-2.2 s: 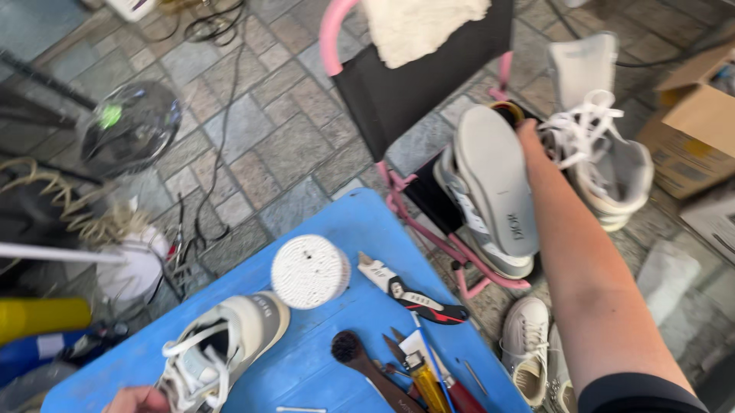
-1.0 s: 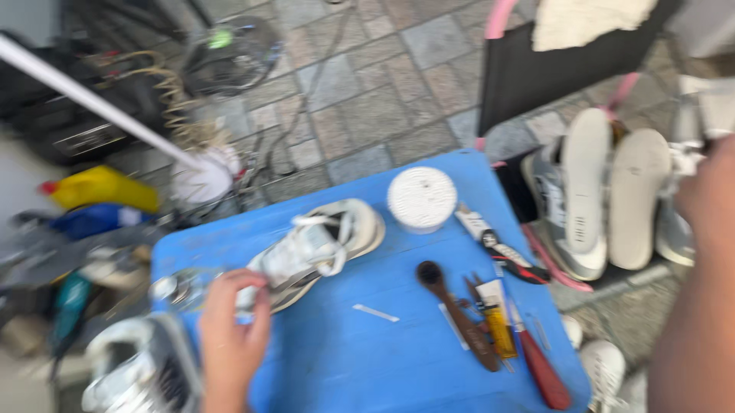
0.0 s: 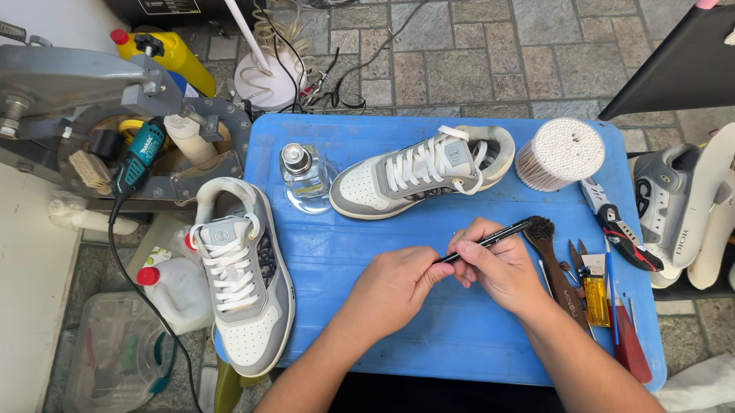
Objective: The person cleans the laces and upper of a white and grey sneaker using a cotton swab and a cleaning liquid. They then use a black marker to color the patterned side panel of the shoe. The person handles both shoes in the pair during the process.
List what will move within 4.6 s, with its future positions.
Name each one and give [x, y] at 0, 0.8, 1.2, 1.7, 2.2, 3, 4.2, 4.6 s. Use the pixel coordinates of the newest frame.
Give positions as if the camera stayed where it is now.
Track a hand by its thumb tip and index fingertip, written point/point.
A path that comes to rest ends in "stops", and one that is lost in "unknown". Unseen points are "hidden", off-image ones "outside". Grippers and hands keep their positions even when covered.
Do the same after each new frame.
black marker: [485, 242] [495, 228] [496, 229] [496, 229] [499, 232] [515, 243] [518, 226] [523, 233]
small black marker cap: hidden [392, 233] [395, 232] [399, 233] [410, 236] [421, 258] hidden hidden
left hand: [448, 273]/[432, 275] [402, 237]/[393, 240] [406, 238]/[394, 239] [406, 242]/[398, 235] [416, 246]/[411, 235] [427, 274]/[435, 246] [403, 190]/[398, 164] [372, 151]/[370, 145]
right hand: [466, 247]/[461, 252] [473, 226]/[471, 230] [472, 227]/[470, 232] [472, 227]/[472, 232] [476, 229]/[469, 233] [489, 235]/[477, 234] [495, 215]/[490, 205] [488, 223]/[501, 213]

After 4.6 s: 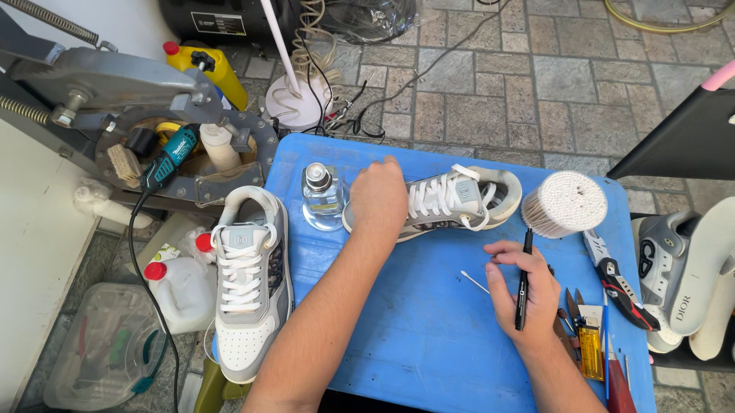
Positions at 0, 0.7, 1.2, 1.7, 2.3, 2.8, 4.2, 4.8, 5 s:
white and grey sneaker: [442, 200] [450, 200] [444, 243] [447, 213] [441, 218] [439, 221] [442, 222] [447, 206] [450, 199]
black marker: [524, 279] [533, 285] [510, 283] [505, 232] [497, 244] [494, 247] [493, 251] [477, 268] [481, 266]
left hand: [389, 180]/[388, 175] [413, 251]/[419, 173] [411, 279]/[421, 215] [422, 275]/[423, 201] [410, 291]/[423, 210] [410, 291]/[422, 214] [410, 289]/[422, 215] [422, 266]/[419, 208] [434, 263]/[420, 205]
right hand: [490, 264]/[504, 256] [512, 273]/[506, 253] [478, 273]/[474, 257] [472, 236]/[465, 224] [458, 245]/[455, 234] [456, 245]/[453, 233] [455, 247]/[453, 236] [450, 249]/[456, 239] [452, 245]/[460, 237]

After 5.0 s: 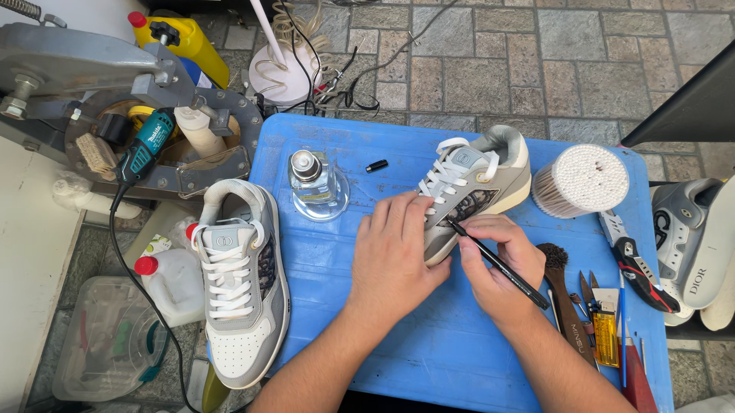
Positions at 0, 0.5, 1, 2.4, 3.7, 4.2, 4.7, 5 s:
white and grey sneaker: [464, 193] [466, 193] [467, 194] [465, 205] [459, 206] stops
black marker: [497, 263] [503, 263] [502, 264] [524, 253] [504, 256] stops
left hand: [445, 260]/[428, 198] [450, 263]/[433, 201] [450, 262]/[434, 201] [429, 268]/[433, 202] [424, 266]/[433, 204] stops

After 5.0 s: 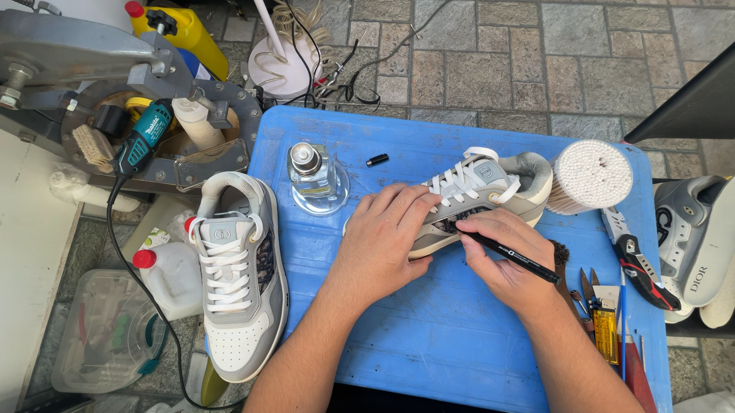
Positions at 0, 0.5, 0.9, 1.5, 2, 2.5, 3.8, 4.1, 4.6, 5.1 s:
black marker: [505, 252] [510, 252] [509, 251] [504, 254] [502, 254] [505, 252] [509, 251] [509, 250] [588, 247] [580, 239]
left hand: [425, 261]/[436, 198] [424, 262]/[435, 198] [424, 262]/[435, 198] [426, 263]/[436, 198] [427, 262]/[437, 197] [427, 263]/[436, 198] [429, 262]/[437, 195] [428, 261]/[436, 194] [426, 249]/[433, 184] [426, 244]/[444, 204]
right hand: [464, 238]/[463, 224] [466, 238]/[466, 224] [466, 236]/[467, 224] [459, 238]/[463, 223] [456, 237]/[459, 223] [459, 238]/[463, 225] [464, 239]/[466, 226] [463, 240]/[467, 227] [537, 225]/[540, 216] [533, 215]/[541, 210]

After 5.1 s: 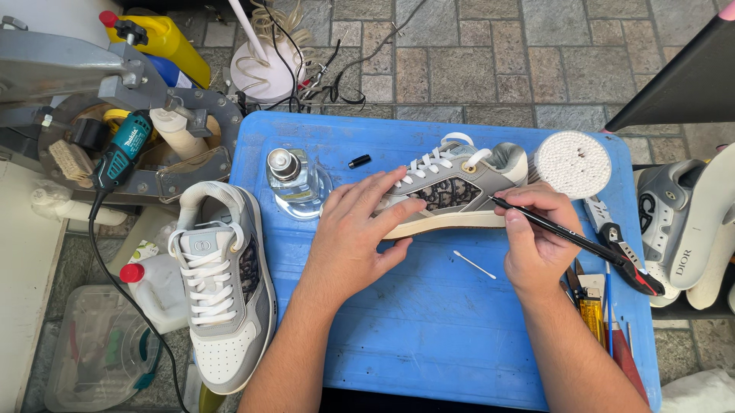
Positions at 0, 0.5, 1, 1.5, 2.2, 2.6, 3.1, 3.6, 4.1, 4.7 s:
black marker: [555, 229] [536, 238] [519, 236] stops
left hand: [405, 243]/[420, 202] [398, 246]/[406, 186] [396, 247]/[397, 187] [395, 248]/[396, 190] [395, 249]/[396, 193] stops
right hand: [509, 208]/[515, 203] [488, 215]/[498, 208] [476, 212]/[482, 202] stops

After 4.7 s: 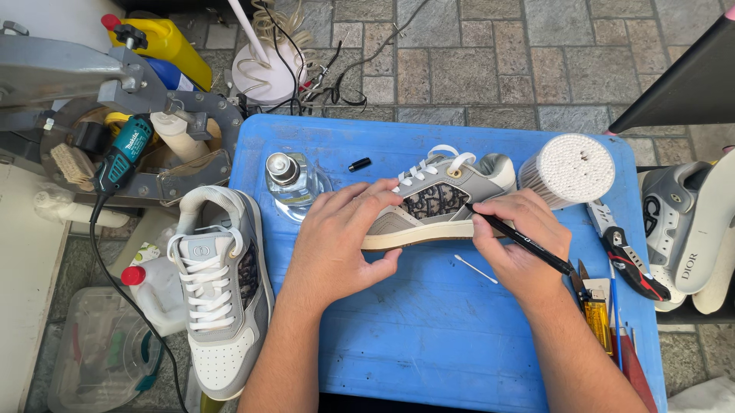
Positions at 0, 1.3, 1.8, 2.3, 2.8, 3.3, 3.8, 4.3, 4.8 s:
black marker: [519, 237] [513, 247] [507, 252] [487, 252] [488, 250] [488, 249] [482, 248] [485, 247] [488, 246]
left hand: [395, 254]/[395, 202] [395, 255]/[395, 199] [398, 265]/[400, 195] [408, 270]/[403, 193] [406, 274]/[406, 202] [406, 274]/[407, 203] [406, 274]/[407, 201] [405, 269]/[408, 194] [405, 269]/[408, 191]
right hand: [475, 215]/[481, 207] [472, 218]/[480, 213] [460, 234]/[471, 222] [445, 241]/[447, 226] stops

